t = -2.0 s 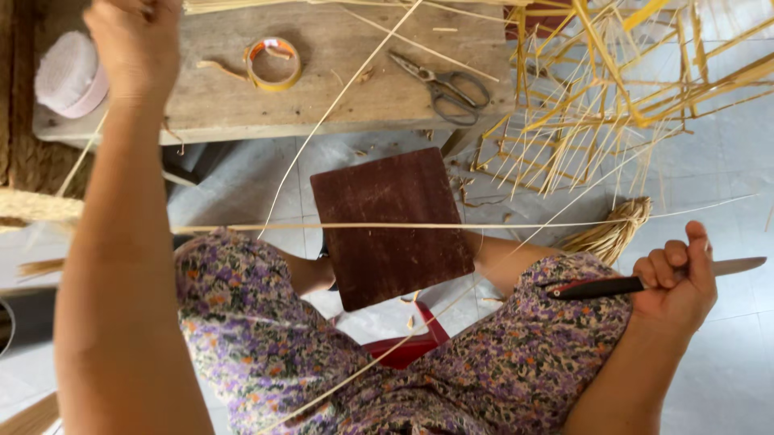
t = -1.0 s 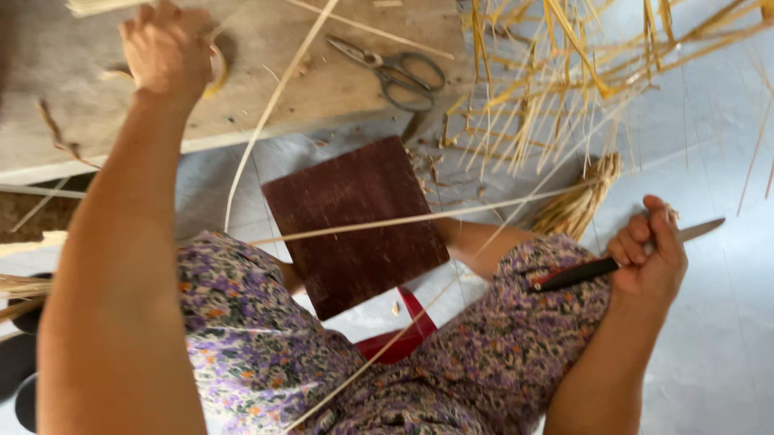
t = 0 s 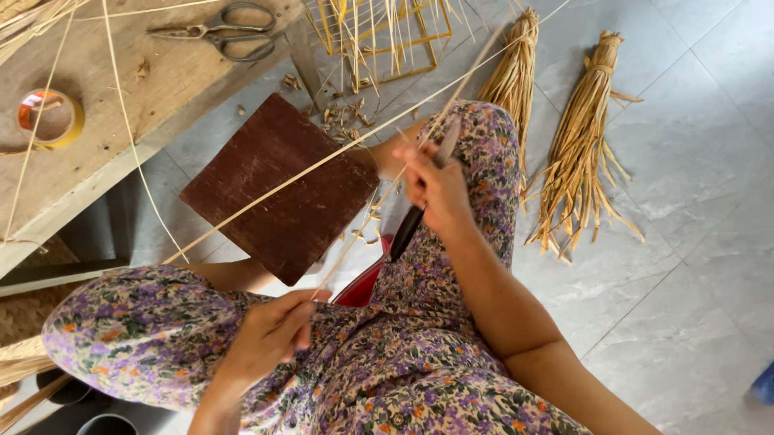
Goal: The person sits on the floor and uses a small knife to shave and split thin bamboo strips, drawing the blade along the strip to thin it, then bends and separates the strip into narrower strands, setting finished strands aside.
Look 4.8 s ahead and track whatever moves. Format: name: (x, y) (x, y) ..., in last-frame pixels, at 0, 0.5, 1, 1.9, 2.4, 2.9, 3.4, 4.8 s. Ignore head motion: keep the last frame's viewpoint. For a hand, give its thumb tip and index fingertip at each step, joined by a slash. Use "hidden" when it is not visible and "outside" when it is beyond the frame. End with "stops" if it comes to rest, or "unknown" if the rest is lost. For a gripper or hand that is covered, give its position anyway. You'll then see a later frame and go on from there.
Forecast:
black-handled knife: (427, 191) (530, 167) (495, 201) (566, 170) (469, 222) (365, 290) (358, 309) (394, 350)
long thin bamboo strip: (385, 199) (447, 191) (242, 171) (450, 205) (381, 304) outside outside outside
left hand: (307, 307)/(325, 296) outside/(156, 423) (198, 325)/(201, 307) (196, 378)/(194, 359) (201, 391)/(187, 361) (307, 300)/(287, 242) (267, 276)/(268, 269) (268, 319)/(255, 313)
right hand: (412, 153)/(401, 157) (545, 115)/(531, 120) (465, 156)/(447, 150) (576, 117)/(569, 99) (430, 199)/(415, 184) (321, 322)/(312, 315) (310, 344)/(300, 342) (386, 372)/(373, 228)

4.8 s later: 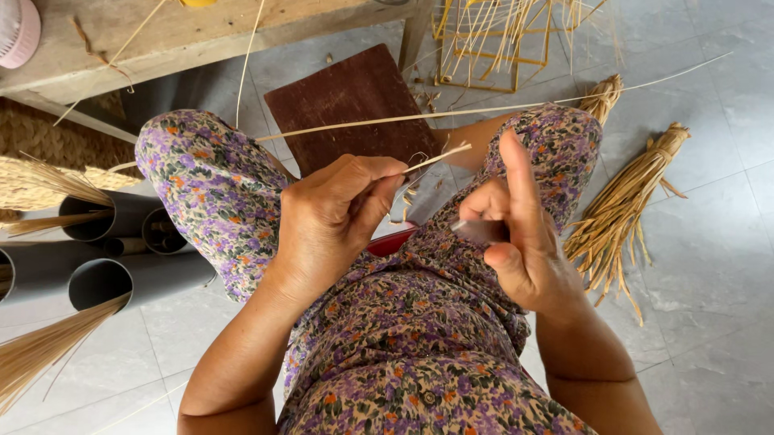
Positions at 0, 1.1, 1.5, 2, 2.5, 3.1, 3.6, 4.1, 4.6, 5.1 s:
black-handled knife: (490, 231) (442, 190) (590, 134) (476, 186) (536, 115) (465, 179) (469, 210) (691, 189) (410, 223) (418, 216)
long thin bamboo strip: (272, 308) (238, 292) (245, 281) (245, 284) (251, 275) (257, 270) (273, 255) (268, 199) (410, 178) (426, 184)
left hand: (398, 178)/(395, 167) (397, 190)/(387, 186) (387, 177)/(390, 171) (395, 181)/(393, 173) (394, 182)/(396, 173) (397, 182)/(396, 172) (423, 179)/(427, 158) (265, 209)/(274, 202) (371, 213)/(390, 209) (383, 226)/(393, 221)
right hand: (482, 241)/(512, 138) (446, 211)/(432, 164) (560, 140)/(583, 77) (465, 208)/(454, 143) (520, 149)/(528, 94) (460, 198)/(444, 147) (471, 202)/(461, 142) (716, 154)/(716, 152) (398, 230)/(383, 175) (412, 222)/(408, 192)

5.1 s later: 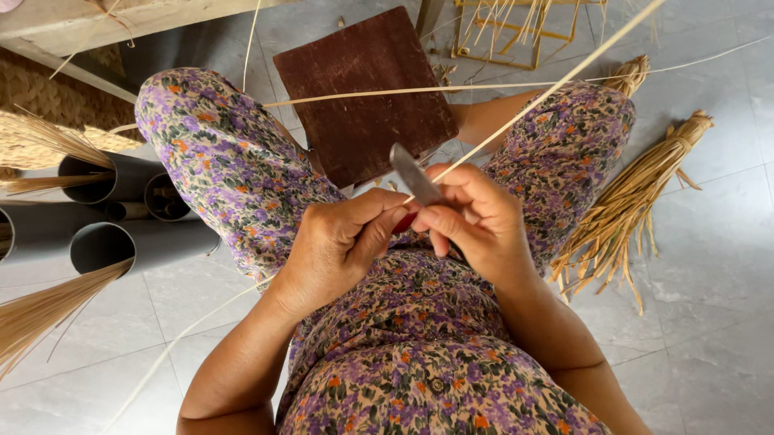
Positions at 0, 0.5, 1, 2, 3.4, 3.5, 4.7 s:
black-handled knife: (435, 203) (485, 179) (473, 187) (572, 176) (608, 162) (628, 160) (459, 195)
long thin bamboo strip: (447, 172) (430, 192) (431, 186) (413, 170) (456, 172) (455, 174) (419, 190)
left hand: (400, 213)/(410, 208) (377, 229)/(391, 226) (373, 229)/(385, 227) (300, 245)/(314, 229) (276, 257)/(293, 245) (260, 258)/(277, 243) (395, 208)/(406, 202)
right hand: (429, 209)/(426, 178) (474, 182)/(471, 153) (460, 187)/(458, 166) (569, 160)/(571, 102) (609, 146)/(612, 111) (634, 143)/(637, 109) (452, 193)/(443, 179)

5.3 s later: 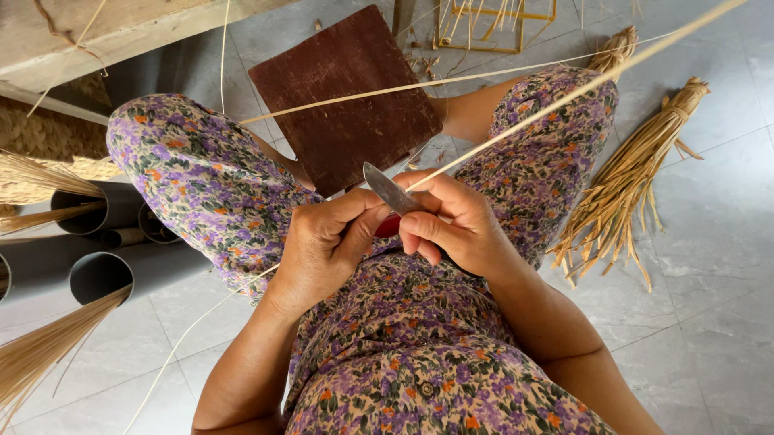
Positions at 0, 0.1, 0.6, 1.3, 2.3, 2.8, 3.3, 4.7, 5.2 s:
black-handled knife: (420, 215) (419, 216) (482, 178) (458, 184) (539, 148) (478, 175) (436, 196) (429, 201) (488, 172)
long thin bamboo strip: (411, 188) (412, 188) (392, 183) (402, 194) (414, 187) (427, 169) (437, 159) (439, 160) (436, 167)
left hand: (382, 208)/(393, 201) (381, 209)/(393, 205) (356, 215)/(369, 213) (358, 227)/(369, 221) (334, 236)/(346, 226) (368, 211)/(384, 196) (374, 208)/(385, 197) (372, 209)/(384, 197) (374, 203)/(385, 188)
right hand: (407, 216)/(391, 183) (411, 215)/(394, 186) (470, 175)/(456, 132) (459, 167)/(443, 153) (548, 121)/(536, 105) (465, 165)/(451, 132) (428, 195)/(414, 165) (423, 202)/(410, 177) (497, 154)/(484, 114)

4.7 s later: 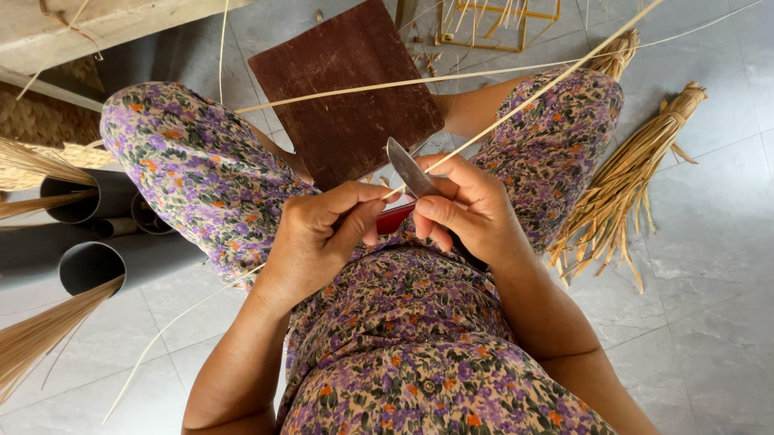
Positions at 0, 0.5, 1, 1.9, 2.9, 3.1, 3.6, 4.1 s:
black-handled knife: (433, 199) (494, 172) (540, 150) (606, 120) (481, 154) (421, 183) (438, 171) (510, 132)
long thin bamboo strip: (445, 158) (442, 166) (406, 149) (429, 113) (437, 123) (457, 134) (451, 113) (459, 114)
left hand: (376, 206)/(389, 194) (379, 200)/(390, 185) (299, 197)/(306, 188) (277, 192)/(271, 186) (337, 187)/(332, 185) (362, 179)/(358, 173) (361, 186)/(357, 180) (297, 200)/(304, 197)
right hand: (428, 200)/(414, 174) (504, 154)/(492, 114) unknown

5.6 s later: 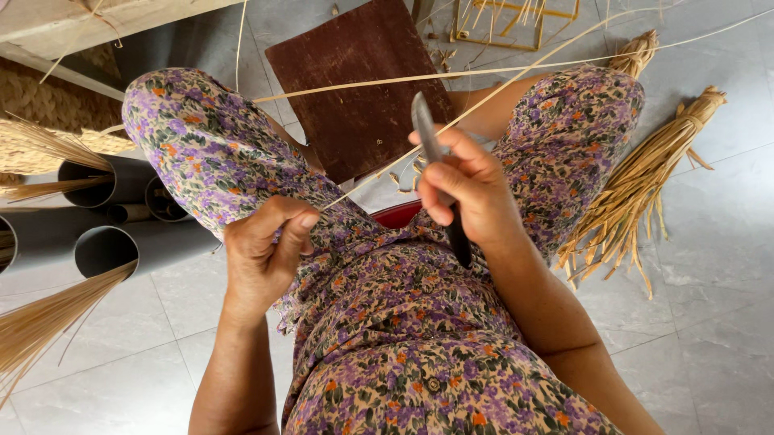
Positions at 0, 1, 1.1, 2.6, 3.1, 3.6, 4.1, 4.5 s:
black-handled knife: (440, 179) (434, 184) (435, 184) (456, 171) (437, 185) (451, 172) (488, 151) (423, 194)
long thin bamboo strip: (466, 115) (471, 106) (472, 106) (419, 145) (447, 125) (455, 118) (427, 145) (428, 137)
left hand: (313, 213)/(312, 221) (334, 209)/(345, 202) (327, 215)/(338, 207) (307, 217)/(317, 207) (360, 192)/(367, 189) (323, 224)/(330, 217) (289, 241)/(299, 228) (380, 187)/(389, 181)
right hand: (431, 168)/(415, 135) (423, 174)/(409, 139) (424, 173)/(410, 139) (444, 161)/(434, 126) (422, 177)/(410, 145) (441, 160)/(431, 132) (477, 137)/(469, 110) (407, 189)/(391, 161)

